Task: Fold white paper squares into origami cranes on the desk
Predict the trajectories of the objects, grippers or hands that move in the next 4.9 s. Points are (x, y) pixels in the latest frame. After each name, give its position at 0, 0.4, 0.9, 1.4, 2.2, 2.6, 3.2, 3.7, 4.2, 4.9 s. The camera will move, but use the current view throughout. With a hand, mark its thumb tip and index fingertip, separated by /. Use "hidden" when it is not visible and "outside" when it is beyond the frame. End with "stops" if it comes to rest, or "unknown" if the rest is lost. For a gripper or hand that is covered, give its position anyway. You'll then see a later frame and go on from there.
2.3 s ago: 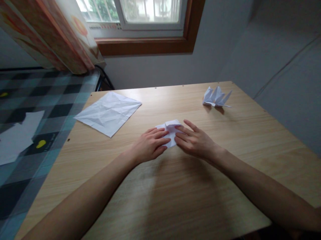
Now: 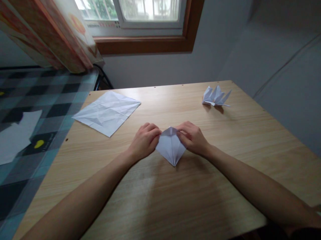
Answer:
partly folded white origami paper: (171, 145) (172, 148) (169, 142) (170, 140) (170, 141) (170, 138) (162, 132) (173, 132) stops
left hand: (160, 135)/(162, 138) (167, 148)/(166, 144) (167, 145)/(165, 138) (162, 142)/(164, 137) (170, 153)/(164, 135) (170, 150)/(166, 136) (161, 138)/(166, 134) (161, 142)/(161, 134) (167, 144)/(170, 133) (165, 142)/(169, 133)
right hand: (178, 133)/(174, 135) (170, 154)/(174, 147) (166, 160)/(167, 133) (167, 158)/(170, 149) (176, 134)/(175, 132) (177, 136)/(178, 126) (171, 145)/(174, 119) (172, 139)/(172, 136) (179, 135)/(182, 111) (169, 146)/(175, 124)

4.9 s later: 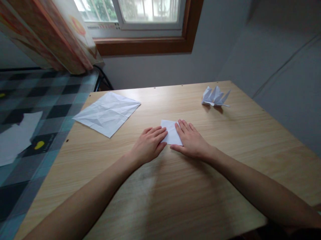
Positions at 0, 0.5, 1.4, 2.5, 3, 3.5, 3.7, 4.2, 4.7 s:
partly folded white origami paper: (172, 133) (168, 131) (167, 131) (166, 131) (167, 132) (168, 133) (168, 132) stops
left hand: (165, 143)/(169, 134) (167, 143)/(165, 132) (168, 146)/(163, 136) (163, 137)/(158, 141) (162, 138)/(164, 137) (158, 139)/(164, 138) (161, 140)/(163, 127) (156, 139)/(159, 141) (162, 135)/(157, 140)
right hand: (169, 147)/(174, 125) (171, 143)/(173, 130) (176, 141)/(171, 139) (176, 138)/(173, 138) (173, 143)/(170, 143) (186, 140)/(187, 146) (184, 140)/(183, 139) (183, 137)/(183, 140) (178, 140)/(177, 141)

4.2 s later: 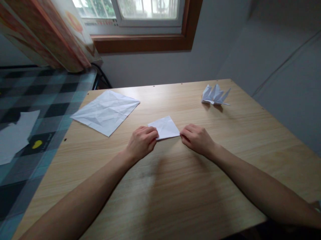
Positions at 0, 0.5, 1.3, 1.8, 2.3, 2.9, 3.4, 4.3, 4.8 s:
partly folded white origami paper: (165, 129) (165, 129) (166, 134) (167, 135) (167, 135) (169, 135) (168, 136) (169, 135) (169, 138)
left hand: (155, 138)/(158, 140) (161, 134)/(156, 139) (163, 140)/(164, 134) (163, 142)/(168, 136) (164, 145)/(170, 138) (168, 153)/(168, 135) (167, 159)/(170, 133) (159, 143)/(164, 135) (164, 143)/(160, 137)
right hand: (182, 135)/(182, 138) (178, 139)/(176, 139) (168, 160)/(164, 160) (183, 142)/(173, 140) (176, 137)/(173, 137) (170, 150)/(169, 151) (179, 139)/(171, 131) (182, 139)/(184, 142) (183, 130)/(181, 133)

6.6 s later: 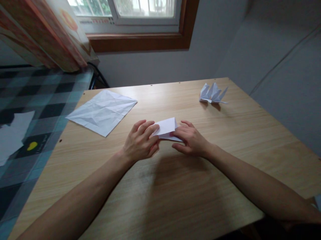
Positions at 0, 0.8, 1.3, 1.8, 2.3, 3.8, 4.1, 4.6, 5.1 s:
partly folded white origami paper: (165, 129) (164, 130) (162, 129) (165, 129) (168, 127) (173, 124) (173, 126) (172, 124) (168, 127)
left hand: (159, 141)/(157, 140) (161, 138)/(163, 133) (154, 130)/(150, 108) (159, 133)/(157, 134) (165, 142)/(165, 136) (164, 146)/(168, 144) (164, 146)/(168, 144) (165, 149)/(169, 143) (163, 144)/(167, 141)
right hand: (173, 144)/(171, 139) (172, 142)/(170, 142) (172, 142)/(167, 143) (167, 147)/(163, 142) (172, 138)/(170, 139) (172, 132)/(165, 120) (168, 141)/(165, 124) (183, 117)/(186, 113) (176, 126)/(175, 126)

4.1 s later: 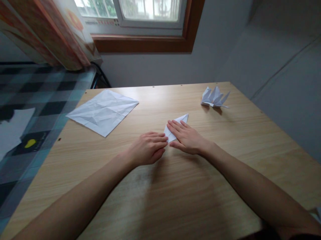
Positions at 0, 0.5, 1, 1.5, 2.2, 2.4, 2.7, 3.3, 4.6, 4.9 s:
partly folded white origami paper: (175, 129) (173, 126) (169, 129) (169, 130) (168, 137) (168, 138) (168, 140) (168, 139) (167, 135) (169, 139)
left hand: (164, 148)/(169, 147) (165, 152)/(169, 146) (164, 146)/(167, 144) (167, 149)/(167, 139) (162, 141)/(163, 139) (161, 142)/(162, 142) (165, 145)/(159, 146) (168, 152)/(161, 145) (162, 141)/(159, 139) (162, 142)/(162, 142)
right hand: (168, 143)/(166, 126) (185, 120)/(187, 115) (177, 129)/(175, 128) (177, 130)/(174, 126) (177, 130)/(173, 132) (178, 133)/(172, 135) (166, 151)/(165, 132) (166, 154)/(166, 125) (183, 131)/(173, 125) (177, 136)/(170, 136)

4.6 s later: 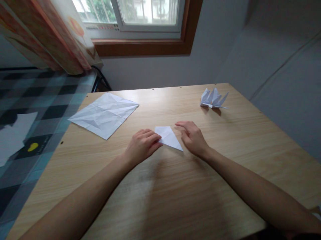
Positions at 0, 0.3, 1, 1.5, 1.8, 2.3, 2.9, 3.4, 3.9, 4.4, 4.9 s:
partly folded white origami paper: (168, 137) (169, 141) (167, 145) (168, 141) (167, 143) (167, 141) (168, 139) (170, 142) (170, 142) (168, 138) (167, 138)
left hand: (162, 143)/(160, 141) (163, 144)/(163, 144) (154, 144)/(163, 140) (157, 138)/(159, 133) (161, 141)/(162, 136) (162, 142)/(159, 131) (160, 138)/(162, 137) (157, 141)/(162, 139) (164, 145)/(162, 140) (162, 142)/(159, 137) (160, 140)/(159, 135)
right hand: (183, 133)/(173, 127) (177, 137)/(170, 137) (178, 142)/(171, 142) (174, 136)/(172, 128) (173, 137)/(174, 133) (173, 138)/(175, 138) (175, 133)/(177, 132) (177, 138)/(173, 144) (171, 142)/(177, 140) (170, 141)/(173, 132) (176, 135)/(175, 136)

